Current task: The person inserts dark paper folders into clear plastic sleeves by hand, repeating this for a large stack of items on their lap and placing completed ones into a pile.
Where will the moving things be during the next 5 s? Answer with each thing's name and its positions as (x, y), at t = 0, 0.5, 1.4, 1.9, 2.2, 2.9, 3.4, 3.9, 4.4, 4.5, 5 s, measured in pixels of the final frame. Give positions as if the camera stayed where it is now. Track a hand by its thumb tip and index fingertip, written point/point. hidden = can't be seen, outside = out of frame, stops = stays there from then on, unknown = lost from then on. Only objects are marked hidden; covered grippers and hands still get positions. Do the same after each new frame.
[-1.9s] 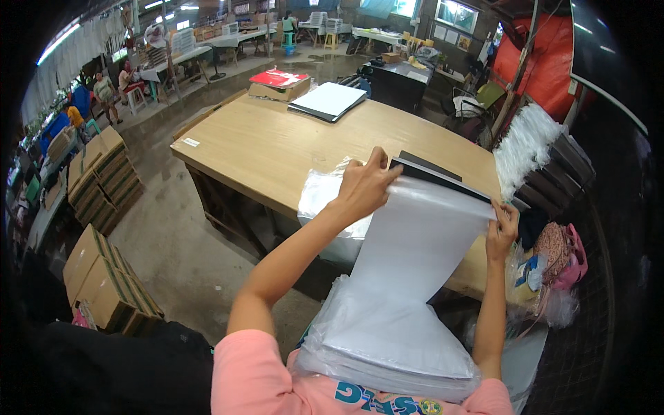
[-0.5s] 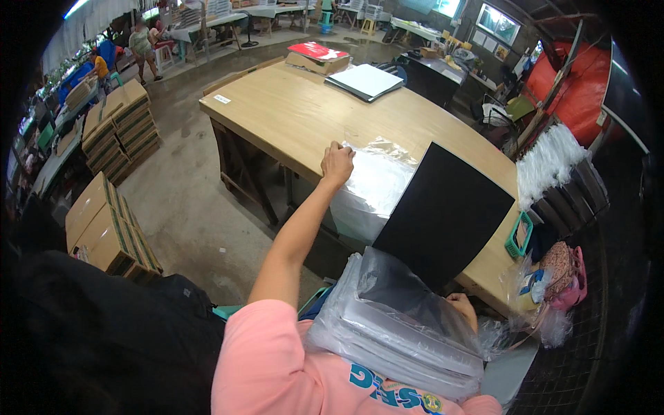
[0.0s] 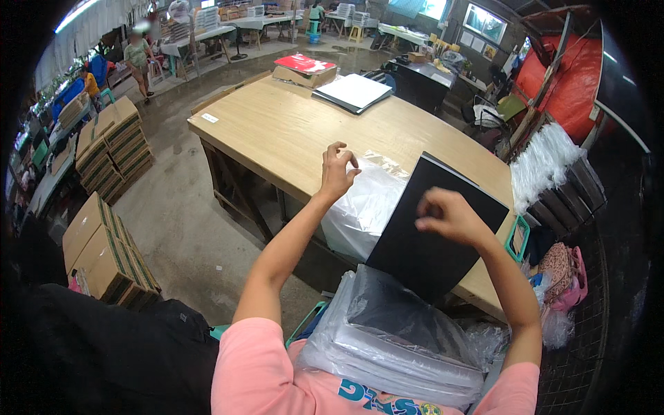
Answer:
black and white paper folder: (436, 237) (436, 237) (436, 237) (436, 237) (436, 237) (436, 237) (455, 265) (434, 284) (415, 318) (414, 316) (407, 317)
clear plastic sleeve: (365, 205) (361, 201) (366, 202) (370, 211) (409, 270) (460, 238) (466, 239) (432, 284) (415, 318) (414, 316) (407, 317)
left hand: (354, 170)/(353, 158) (347, 156)/(342, 158) (385, 155)/(376, 140) (351, 175)/(373, 192) (355, 242)/(385, 257) (414, 206)/(411, 195) (416, 213)/(410, 221) (367, 257)/(367, 264) (370, 264)/(361, 272) (368, 263)/(359, 271) (344, 215)/(334, 219)
right hand: (423, 227)/(429, 215) (376, 157)/(378, 156) (394, 148)/(393, 144) (394, 217)/(392, 225) (459, 307)/(453, 309) (505, 264)/(506, 271) (516, 264)/(510, 259) (472, 314)/(466, 300) (456, 320)/(454, 314) (446, 318)/(445, 313) (435, 317)/(437, 311)

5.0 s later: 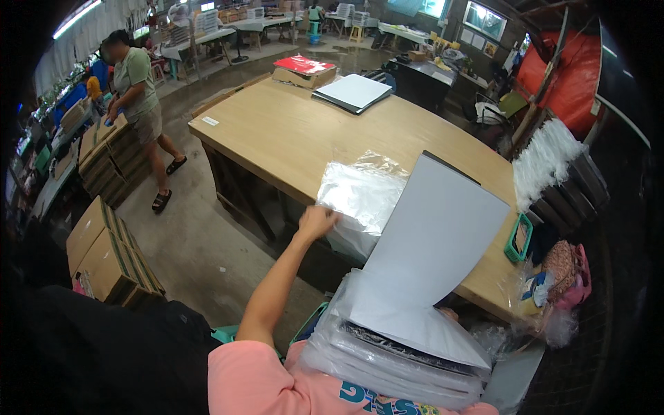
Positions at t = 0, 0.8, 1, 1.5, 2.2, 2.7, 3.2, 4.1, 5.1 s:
clear plastic sleeve: (361, 202) (363, 204) (361, 204) (360, 204) (362, 204) (360, 207) (357, 204) (470, 299) (459, 195)
left hand: (341, 217)/(331, 221) (368, 151)/(363, 155) (364, 153)/(362, 159) (377, 153)/(369, 142) (365, 156)/(359, 150) (365, 155)/(359, 143) (370, 153)/(373, 164) (399, 288)/(425, 278) (405, 175)/(417, 162)
right hand: (437, 316)/(438, 310) (410, 184)/(406, 170) (379, 156)/(380, 147) (386, 145)/(385, 141) (379, 154)/(379, 148) (370, 157)/(373, 153) (381, 150)/(380, 148) (472, 299)/(467, 299) (511, 223)/(511, 218)

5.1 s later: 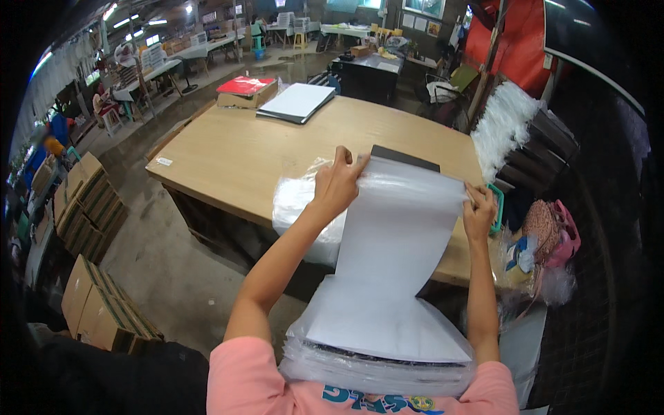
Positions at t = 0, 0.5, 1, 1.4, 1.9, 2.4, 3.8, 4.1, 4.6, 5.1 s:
black and white paper folder: (396, 228) (398, 268) (381, 311) (382, 308) (436, 298) stops
clear plastic sleeve: (412, 187) (396, 266) (379, 310) (382, 306) (436, 298) stops
black and white paper folder: hidden (396, 218) (396, 218) (396, 218) (396, 218) (396, 218) (396, 218) (396, 218) (405, 239) (382, 266)
clear plastic sleeve: hidden hidden (314, 216) (317, 217) (315, 213) (320, 217) (414, 267) (386, 279) (403, 214) (384, 266)
left hand: (352, 179)/(361, 163) (334, 251)/(338, 253) (330, 269)/(326, 276) (285, 188)/(287, 184) (316, 173)/(307, 173) (309, 183)/(301, 172) (358, 276)/(373, 252) (296, 238)/(315, 237) (342, 199)/(354, 191) (320, 262)/(320, 261)
right hand: (475, 202)/(474, 197) (473, 277)/(462, 271) (421, 301)/(421, 303) (422, 294)/(427, 295) (345, 189)/(343, 173) (319, 171)/(319, 167) (489, 266)/(464, 258) (486, 310)/(463, 314) (476, 215)/(475, 205) (444, 280)/(438, 274)

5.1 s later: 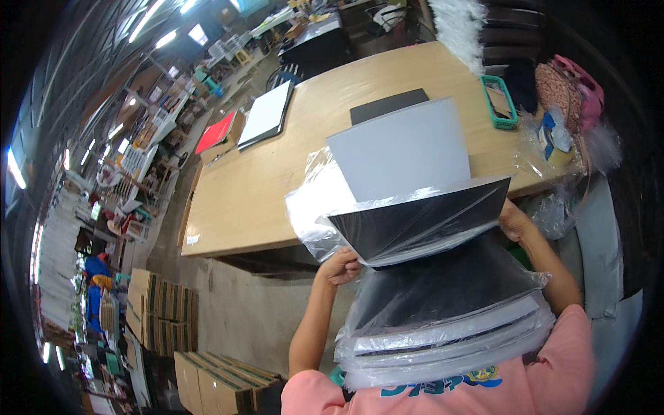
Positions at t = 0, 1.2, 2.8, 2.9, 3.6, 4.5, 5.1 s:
black and white paper folder: (420, 223) (437, 280) stops
clear plastic sleeve: (420, 223) (437, 280) stops
black and white paper folder: (399, 154) (399, 154) (399, 154) (399, 154) (399, 154) (395, 177) (406, 222)
clear plastic sleeve: hidden (334, 207) (343, 208) (342, 209) (418, 229) (403, 145) (417, 192)
left hand: (359, 252)/(359, 252) (316, 257)/(320, 260) (298, 182)/(298, 185) (298, 181)/(301, 184) (307, 249)/(335, 238) (336, 176)/(329, 140) (342, 203)/(352, 207)
right hand: (486, 208)/(478, 202) (495, 230)/(497, 223) (308, 166)/(303, 165) (306, 165)/(302, 165) (447, 219)/(437, 223) (468, 112)/(454, 96) (500, 151)/(492, 154)

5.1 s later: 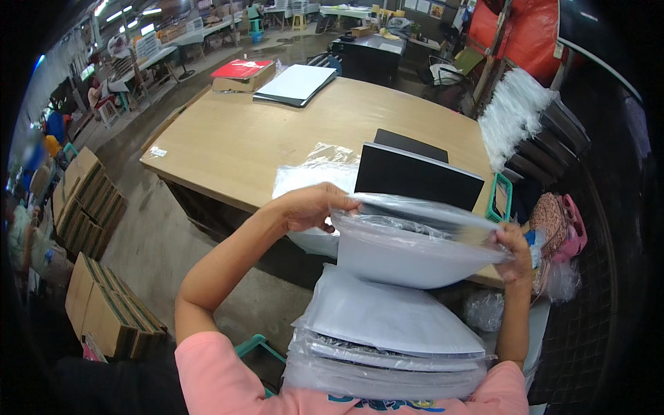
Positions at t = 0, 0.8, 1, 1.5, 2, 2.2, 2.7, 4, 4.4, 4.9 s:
black and white paper folder: (410, 254) (385, 298) (385, 297) (383, 303) stops
clear plastic sleeve: (417, 233) (389, 297) (388, 297) (383, 303) stops
black and white paper folder: (420, 178) (420, 178) (420, 178) (420, 178) (420, 178) (420, 178) (420, 178) (420, 178) (418, 212) (411, 252)
clear plastic sleeve: hidden hidden (319, 197) (318, 205) (313, 199) (320, 203) (313, 205) (418, 252) (427, 183) (411, 252)
left hand: (356, 206)/(359, 215) (329, 264)/(325, 269) (310, 216)/(310, 219) (302, 166)/(302, 163) (292, 156)/(282, 149) (320, 156)/(306, 134) (310, 145)/(317, 157) (334, 187)/(359, 195) (359, 172)/(371, 155) (337, 234)/(340, 238)
right hand: (498, 239)/(490, 238) (424, 291)/(423, 294) (424, 291)/(424, 295) (413, 250)/(420, 236) (324, 149)/(321, 148) (331, 145)/(330, 143) (324, 155)/(323, 149) (495, 305)/(489, 301) (492, 194)/(490, 187) (479, 264)/(469, 256)

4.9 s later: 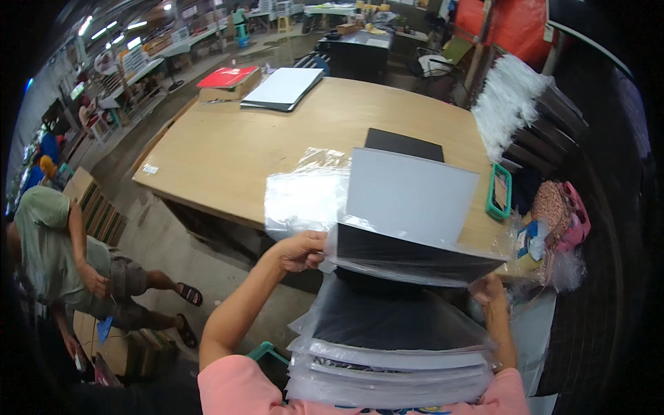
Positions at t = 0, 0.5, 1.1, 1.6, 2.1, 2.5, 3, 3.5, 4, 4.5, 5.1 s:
black and white paper folder: (410, 257) (412, 311) (404, 327) stops
clear plastic sleeve: (410, 257) (407, 311) (404, 327) stops
black and white paper folder: (410, 195) (410, 195) (410, 195) (410, 195) (410, 195) (410, 195) (410, 195) (410, 195) (410, 195) (410, 195) (404, 240)
clear plastic sleeve: hidden (317, 210) (314, 219) (321, 214) (319, 217) (310, 242) (390, 280) (385, 271) (427, 265) (411, 257) (413, 223)
left hand: (333, 243)/(337, 247) (325, 268)/(326, 270) (293, 183)/(284, 181) (310, 184)/(301, 178) (295, 168)/(307, 179) (262, 220)/(277, 215) (317, 218)/(343, 247) (317, 208)/(362, 200) (382, 226)/(403, 243) (338, 199)/(353, 222) (348, 209)/(353, 205)
right hand: (481, 263)/(470, 255) (432, 283)/(432, 282) (398, 246)/(403, 231) (321, 158)/(320, 158) (323, 178)/(320, 173) (347, 241)/(345, 248) (427, 242)/(411, 248) (479, 288)/(439, 290) (478, 278)/(456, 257) (486, 288)/(479, 273) (498, 216)/(498, 201)

